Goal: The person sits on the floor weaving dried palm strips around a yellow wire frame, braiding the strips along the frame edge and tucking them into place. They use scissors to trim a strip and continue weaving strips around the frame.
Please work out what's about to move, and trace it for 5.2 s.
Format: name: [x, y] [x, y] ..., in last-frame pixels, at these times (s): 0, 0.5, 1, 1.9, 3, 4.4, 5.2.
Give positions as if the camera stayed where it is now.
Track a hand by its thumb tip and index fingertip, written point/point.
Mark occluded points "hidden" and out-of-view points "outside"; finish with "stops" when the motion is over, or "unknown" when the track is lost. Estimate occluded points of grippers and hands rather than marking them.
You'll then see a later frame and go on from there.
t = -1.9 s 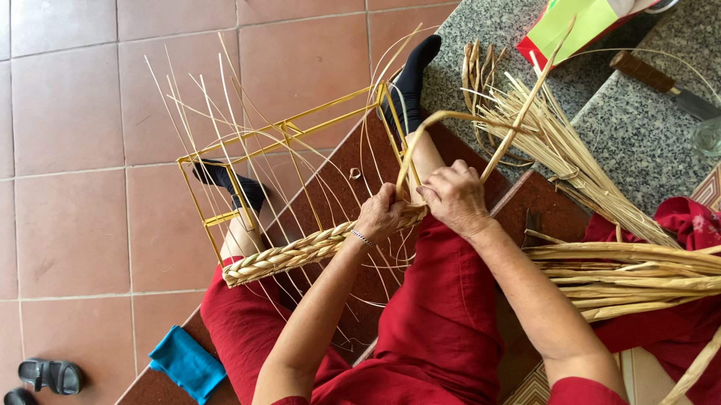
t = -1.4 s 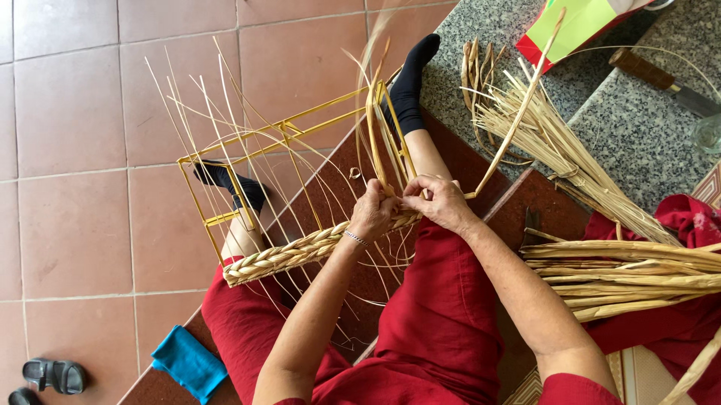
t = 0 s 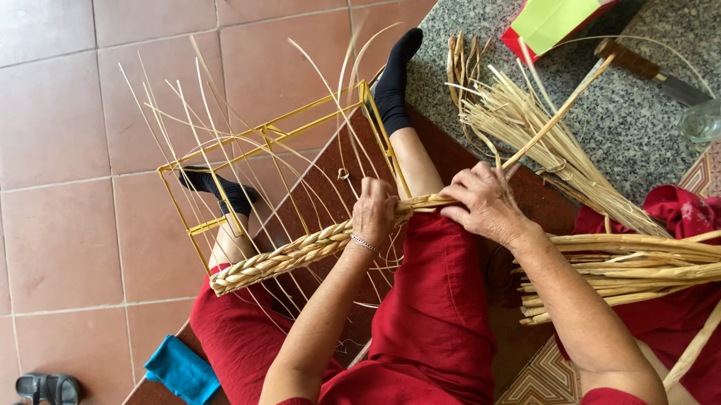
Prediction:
tied bundle of thin pale strips: [558, 155] [558, 155] [558, 155] [558, 155] [558, 155] [559, 157] [669, 128]
left hand: [394, 197]/[388, 189] [394, 195]/[396, 192] [420, 219]/[411, 203] [404, 187]/[398, 181] [201, 252]/[200, 247] [184, 236]/[192, 238] [263, 216]/[260, 207]
right hand: [445, 213]/[446, 196] [445, 197]/[439, 192] [468, 173]/[479, 167] [403, 170]/[397, 155] [443, 177]/[443, 172] [544, 163]/[554, 159] [667, 129]/[664, 129]

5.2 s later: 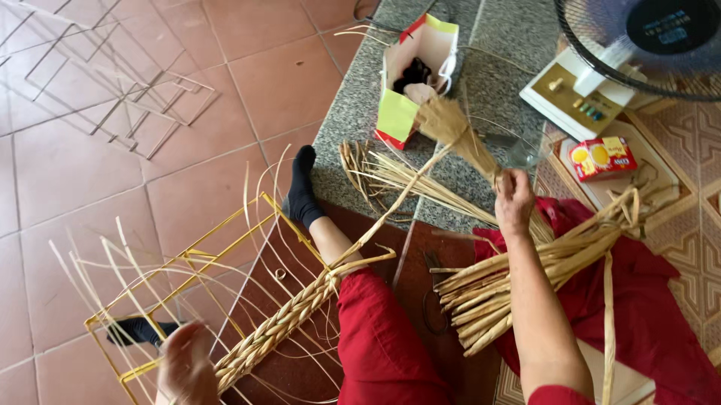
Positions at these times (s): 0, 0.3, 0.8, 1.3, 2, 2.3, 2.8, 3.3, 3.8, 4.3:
tied bundle of thin pale strips: [490, 169] [461, 199] [452, 195] [404, 183] [429, 179] [433, 154] [470, 118] outside outside [690, 163]
long thin pale strip: hidden hidden hidden [285, 213] [151, 295] [159, 292] [236, 282] [264, 279] [345, 222] hidden
left hand: [207, 343]/[203, 334] [325, 243]/[324, 228] [351, 187]/[344, 186] [217, 241]/[216, 239] [63, 399]/[57, 401] outside [101, 372]/[95, 366] [151, 316]/[146, 311] [272, 236]/[270, 232] [375, 208]/[364, 200]
right hand: [504, 167]/[504, 168] [481, 201]/[481, 201] [470, 195]/[470, 191] [399, 174]/[404, 172] [431, 152]/[436, 155] [435, 127]/[442, 132] [479, 101]/[475, 97] outside/[691, 66] outside outside/[691, 159]

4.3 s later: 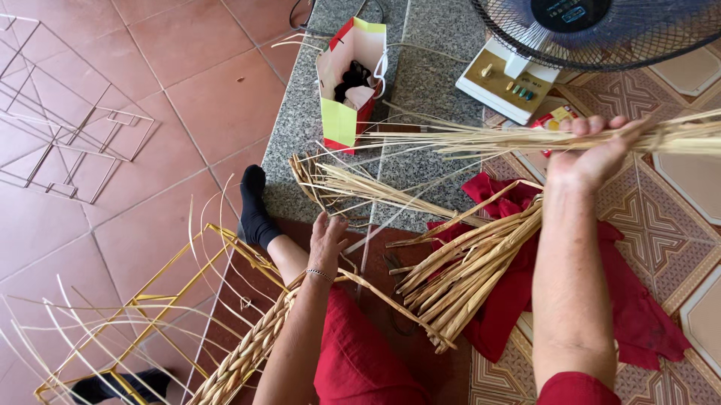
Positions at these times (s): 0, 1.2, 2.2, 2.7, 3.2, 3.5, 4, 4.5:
tied bundle of thin pale strips: [597, 137] [251, 322] [395, 203] [412, 179] [453, 194] stops
long thin pale strip: hidden [164, 367] [196, 355] [231, 367] outside outside outside [215, 383]
short thin pale strip: hidden hidden hidden [247, 354] [247, 330] [248, 316] [248, 292] [408, 195]
left hand: [335, 217]/[324, 210] [181, 360]/[165, 333] outside outside outside outside outside outside
right hand: [651, 124]/[612, 127] [348, 209]/[328, 221] [466, 149]/[446, 157] [495, 156]/[483, 159] unknown

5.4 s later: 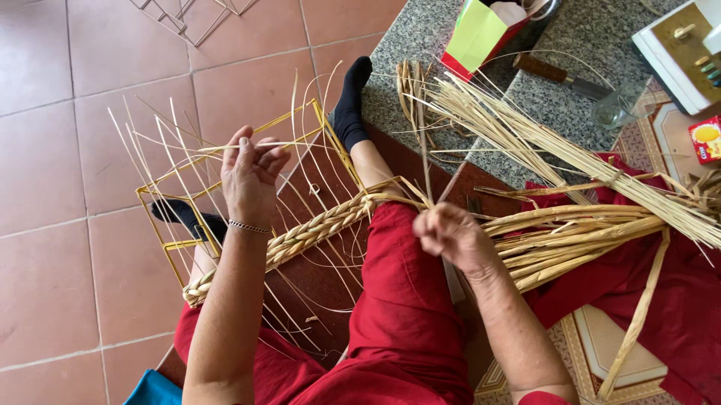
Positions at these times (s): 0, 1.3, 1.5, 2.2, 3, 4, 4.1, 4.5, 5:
long thin pale strip: [304, 144] [541, 170] [532, 166] stops
short thin pale strip: [426, 169] [487, 190] [439, 216] [398, 207] [396, 239] [387, 230] stops
left hand: [243, 139]/[252, 129] [381, 216]/[395, 203] [383, 211]/[395, 196] [365, 158]/[370, 155] [394, 185]/[386, 173] [304, 205]/[331, 205] [304, 205]/[332, 205] [310, 218]/[334, 217] [347, 191]/[352, 187]
right hand: [446, 212]/[441, 222] [480, 207]/[478, 204] [446, 233]/[441, 232] [394, 209]/[394, 198] [371, 212]/[372, 208] [374, 183]/[377, 182] [372, 185]/[374, 183] [366, 191]/[366, 177] [365, 187]/[374, 163]

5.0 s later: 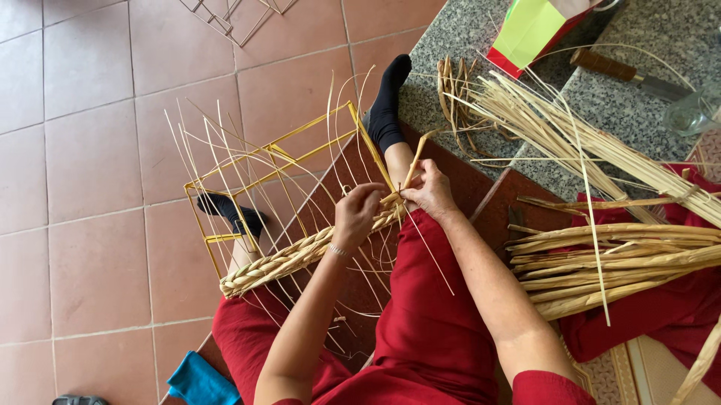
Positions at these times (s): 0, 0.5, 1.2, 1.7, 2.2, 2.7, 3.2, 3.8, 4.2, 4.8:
thick dried palm strip: [614, 204] [614, 204] [614, 204] [618, 204] [542, 206] [510, 192] [485, 192] [416, 188] [400, 185] [393, 191]
left hand: [381, 194]/[386, 189] [387, 177]/[374, 160] [302, 212]/[316, 218] [278, 231]/[292, 227] [371, 205]/[372, 194] [383, 182]/[381, 180] [355, 199]/[357, 191] [277, 239]/[273, 226] [277, 238]/[277, 224] [353, 218]/[350, 218]
right hand: [399, 189]/[410, 164] [400, 188]/[388, 185] [490, 193]/[486, 189] [551, 236]/[552, 235] [467, 195]/[466, 193] [419, 184]/[417, 184] [468, 190]/[477, 194] [446, 199]/[449, 207] [447, 170]/[445, 182] [416, 181]/[414, 178]

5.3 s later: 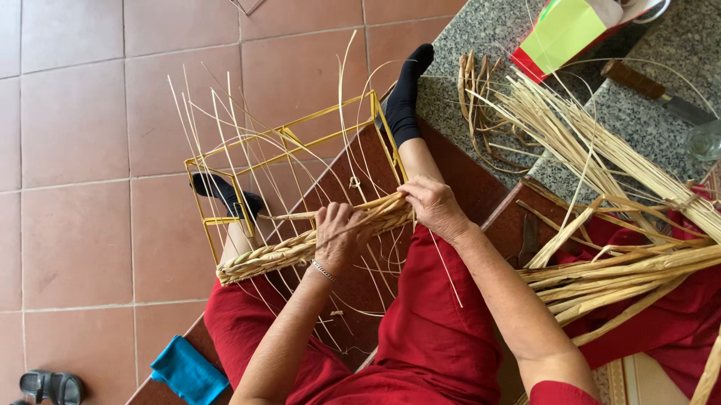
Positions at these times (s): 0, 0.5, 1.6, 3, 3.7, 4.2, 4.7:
thick dried palm strip: [377, 204] [367, 206] [353, 176] [376, 225] [362, 210] [363, 202] [370, 180]
left hand: [368, 224]/[363, 215] [336, 194]/[333, 198] [393, 182]/[387, 189] [368, 239]/[357, 240] [369, 238]/[353, 215] [344, 198]/[353, 193] [387, 181]/[376, 176]
right hand: [406, 195]/[400, 187] [404, 194]/[395, 188] [406, 187]/[401, 184] [400, 185]/[403, 187] [396, 187]/[390, 186] [393, 201]/[388, 194] [398, 192]/[395, 191]

